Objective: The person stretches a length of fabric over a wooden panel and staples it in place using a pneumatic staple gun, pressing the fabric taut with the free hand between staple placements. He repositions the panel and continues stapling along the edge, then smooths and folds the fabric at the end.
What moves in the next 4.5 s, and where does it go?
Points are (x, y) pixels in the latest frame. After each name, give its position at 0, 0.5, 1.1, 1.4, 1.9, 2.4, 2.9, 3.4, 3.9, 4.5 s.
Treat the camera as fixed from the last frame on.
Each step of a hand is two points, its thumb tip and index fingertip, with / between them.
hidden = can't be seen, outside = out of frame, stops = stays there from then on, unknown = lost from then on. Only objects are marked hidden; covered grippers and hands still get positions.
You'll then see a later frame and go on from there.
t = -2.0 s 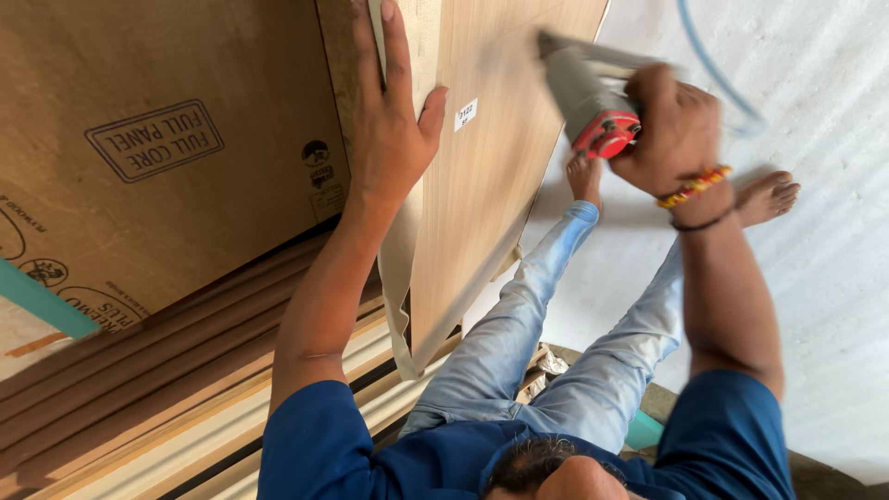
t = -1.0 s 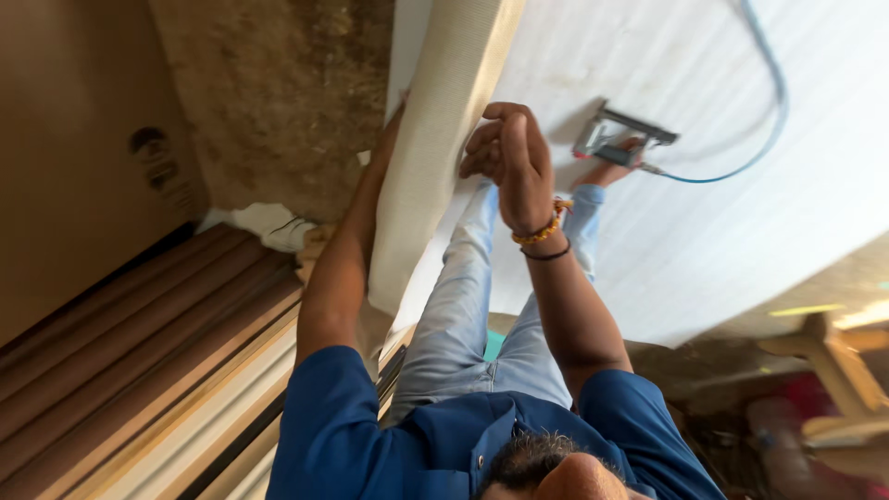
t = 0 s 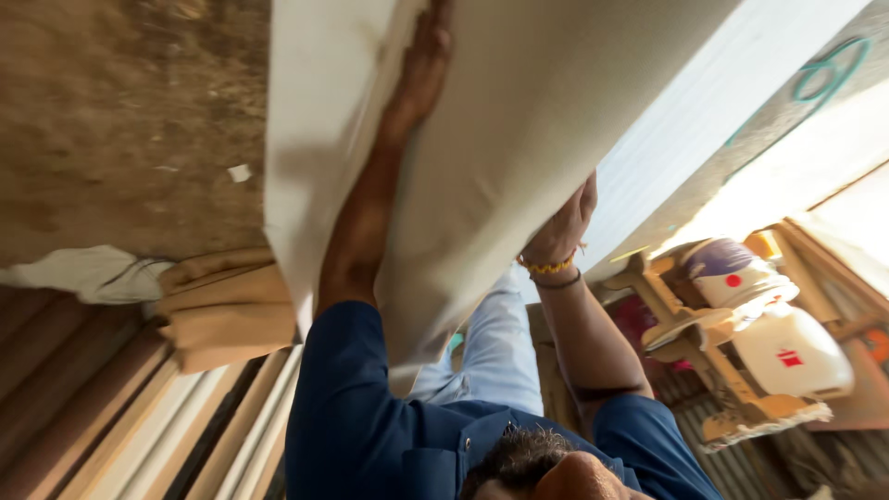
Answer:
grey and red pneumatic staple gun: (528, 144) (528, 144) (528, 144) (528, 144) (528, 144) (528, 144) (528, 144) (518, 137) (545, 136) (557, 156)
light wooden panel: (514, 153) (471, 186) (452, 208) (453, 208) (449, 202) (422, 238) (462, 165) (484, 165) (473, 179) (455, 232)
beige fabric: (507, 153) (456, 186) (437, 221) (438, 221) (429, 231) (404, 248) (416, 198) (454, 231) (444, 258) (426, 267)
left hand: (459, 23)/outside (483, 216)/(498, 136) (489, 176)/(490, 94) (503, 224)/(532, 172) (492, 155)/(513, 86) (450, 153)/(478, 101) (418, 129)/(464, 67) (417, 154)/(472, 110) (404, 149)/(469, 106) (379, 158)/(444, 103)
right hand: (532, 180)/(553, 151) (531, 152)/(507, 139) (511, 150)/(486, 130) (489, 163)/(481, 134) (504, 138)/(473, 134) (459, 116)/(427, 117) (480, 117)/(489, 120) (492, 137)/(497, 140) (517, 150)/(518, 122) (508, 172)/(508, 135)

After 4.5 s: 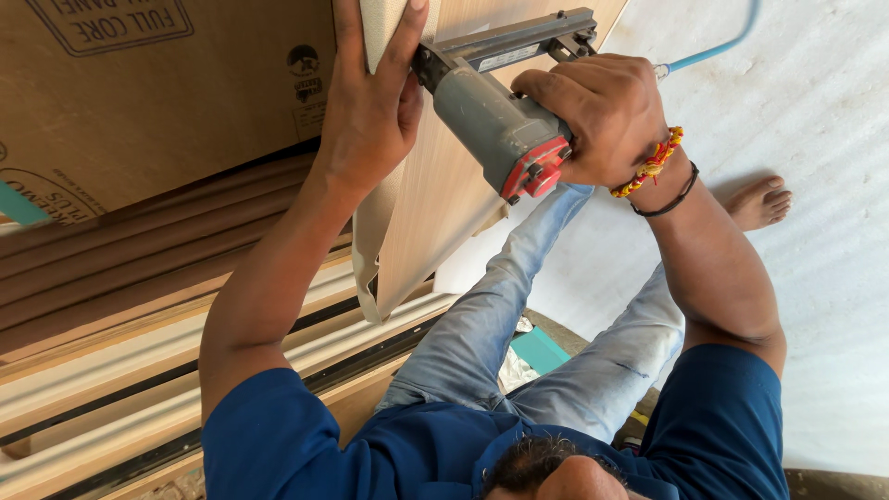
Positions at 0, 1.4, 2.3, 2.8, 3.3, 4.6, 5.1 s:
grey and red pneumatic staple gun: (507, 108) (685, 198) stops
light wooden panel: (444, 187) (430, 191) (559, 159) (444, 164) (452, 184) (430, 198) (435, 191)
beige fabric: (379, 194) (380, 217) (553, 156) (435, 158) (443, 177) (414, 202) (396, 181)
left hand: (400, 81)/(413, 15) (472, 115)/(434, 29) outside (448, 211)/(473, 127) (451, 261)/(471, 186) (460, 166)/(453, 88) (431, 116)/(439, 61)
right hand: (528, 143)/(526, 87) (534, 149)/(534, 133) (515, 170)/(551, 149) (468, 159)/(502, 130) (505, 147)/(524, 133) (535, 128)/(512, 116) (476, 75)/(464, 85)

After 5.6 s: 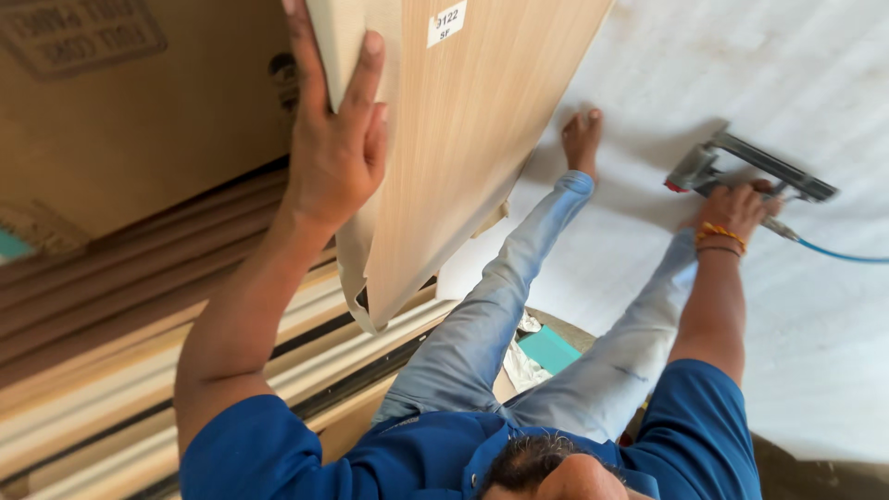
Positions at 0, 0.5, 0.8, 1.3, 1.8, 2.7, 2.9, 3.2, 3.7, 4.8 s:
grey and red pneumatic staple gun: (743, 169) (701, 158) (570, 126) (472, 150) (475, 150) (675, 138) (716, 156) (731, 164) (726, 176) (726, 176)
light wooden panel: (465, 139) (452, 151) (435, 165) (408, 207) (399, 196) (433, 145) (439, 130) (432, 142) (425, 151) (590, 156)
beige fabric: (364, 181) (355, 209) (350, 225) (348, 238) (349, 228) (342, 200) (338, 182) (341, 188) (409, 158) (578, 154)
left hand: (373, 105)/(367, 52) (365, 112)/(358, 58) (386, 107)/(343, 51) (387, 124)/(342, 79) (394, 103)/(345, 35) (381, 79)/(322, 11) (364, 74)/(297, 8) (361, 64)/(312, 5) (352, 62)/(382, 3) (551, 9)/outside
right hand: (721, 165)/(723, 174) (695, 175)/(727, 144) (599, 166)/(594, 112) (512, 193)/(505, 125) (501, 199)/(496, 133) (658, 178)/(656, 160) (683, 166)/(684, 168) (687, 191)/(696, 165) (496, 127)/(467, 118) (506, 233)/(533, 213)

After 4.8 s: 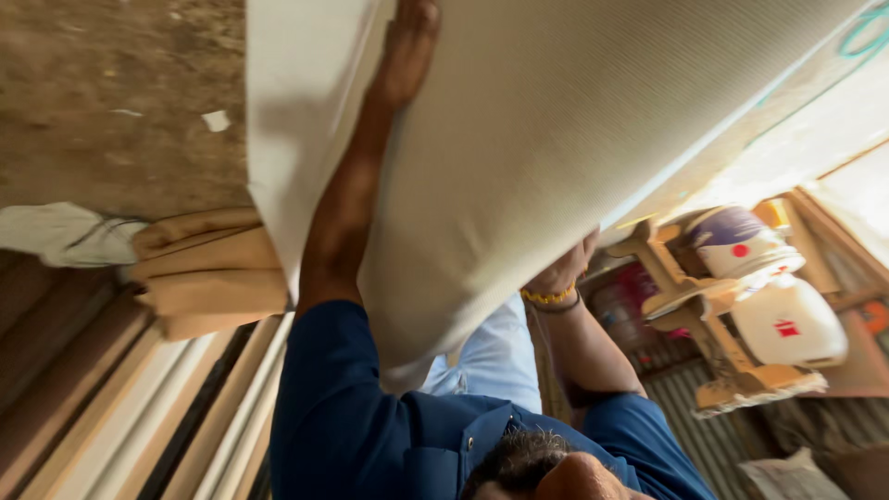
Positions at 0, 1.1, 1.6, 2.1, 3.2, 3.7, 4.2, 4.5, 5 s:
light wooden panel: (556, 146) (430, 152) (485, 72) (423, 199) (445, 204) (441, 206) (472, 186) (495, 175) (538, 158)
beige fabric: (542, 146) (414, 146) (471, 48) (411, 197) (445, 204) (441, 206) (472, 186) (495, 175) (538, 158)
left hand: (437, 16)/outside (395, 297)/(382, 278) (319, 290)/(317, 295) (392, 301)/(396, 302) (399, 386)/(396, 386) (326, 355)/(335, 339) (369, 353)/(374, 357) (358, 347)/(361, 354) unknown
right hand: (518, 226)/(548, 201) (446, 122)/(466, 78) (550, 143)/(495, 143) (525, 120)/(528, 86) (608, 87)/(564, 69) (632, 65)/(582, 49) (626, 101)/(594, 83) (572, 135)/(576, 111) (589, 249)/(594, 218)

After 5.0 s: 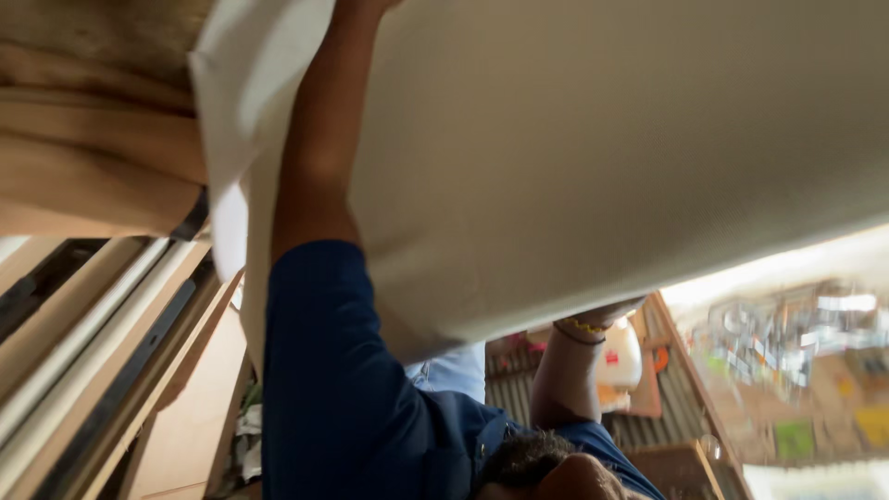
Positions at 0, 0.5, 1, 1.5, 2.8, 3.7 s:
light wooden panel: (583, 160) (563, 179) (528, 198) (553, 204) (476, 185) (540, 161)
beige fabric: (583, 160) (552, 175) (525, 196) (551, 202) (473, 182) (530, 146)
right hand: (608, 260)/(614, 233) (533, 240)/(548, 220) (530, 189)/(499, 173) (576, 196)/(534, 168) (578, 160)/(540, 154) (568, 178)/(551, 163)

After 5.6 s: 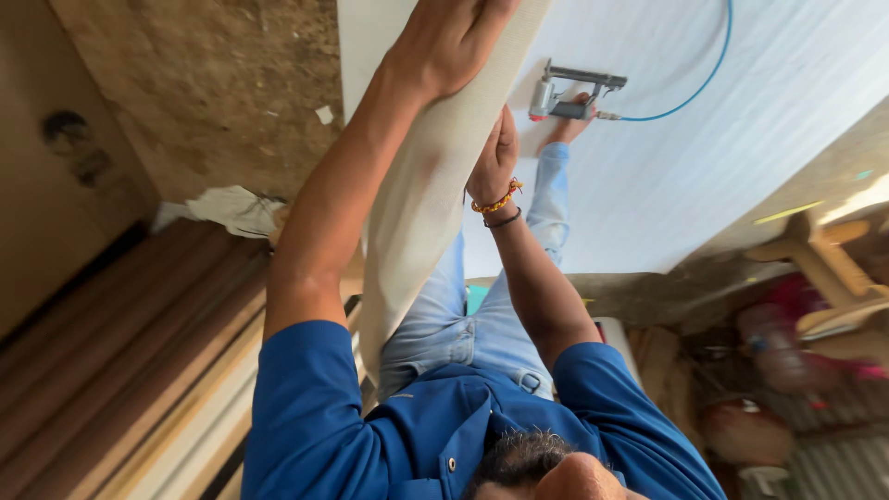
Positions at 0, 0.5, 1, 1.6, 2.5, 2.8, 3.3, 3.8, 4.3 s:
grey and red pneumatic staple gun: (572, 94) (572, 94) (572, 94) (577, 87) (512, 118) (502, 120) (492, 142) (512, 110) (470, 139)
light wooden panel: (444, 160) (424, 156) (439, 124) (458, 101) (434, 178) (433, 184) (428, 192) (423, 170) (408, 189)
beige fabric: (435, 160) (410, 191) (380, 118) (395, 146) (397, 222) (399, 226) (394, 235) (379, 235) (391, 240)
left hand: outside/(492, 13) (450, 102)/(455, 52) (369, 121)/(391, 71) (371, 123)/(404, 74) (370, 123)/(387, 77) (365, 128)/(393, 77) (375, 113)/(381, 69) (370, 116)/(359, 70) (438, 140)/(401, 67)
right hand: (497, 114)/(473, 116) (435, 100)/(422, 115) (424, 110)/(418, 104) (555, 93)/(559, 96) (499, 135)/(495, 103) (490, 139)/(485, 108) (483, 156)/(477, 129) (492, 128)/(500, 100) (444, 169)/(441, 173)

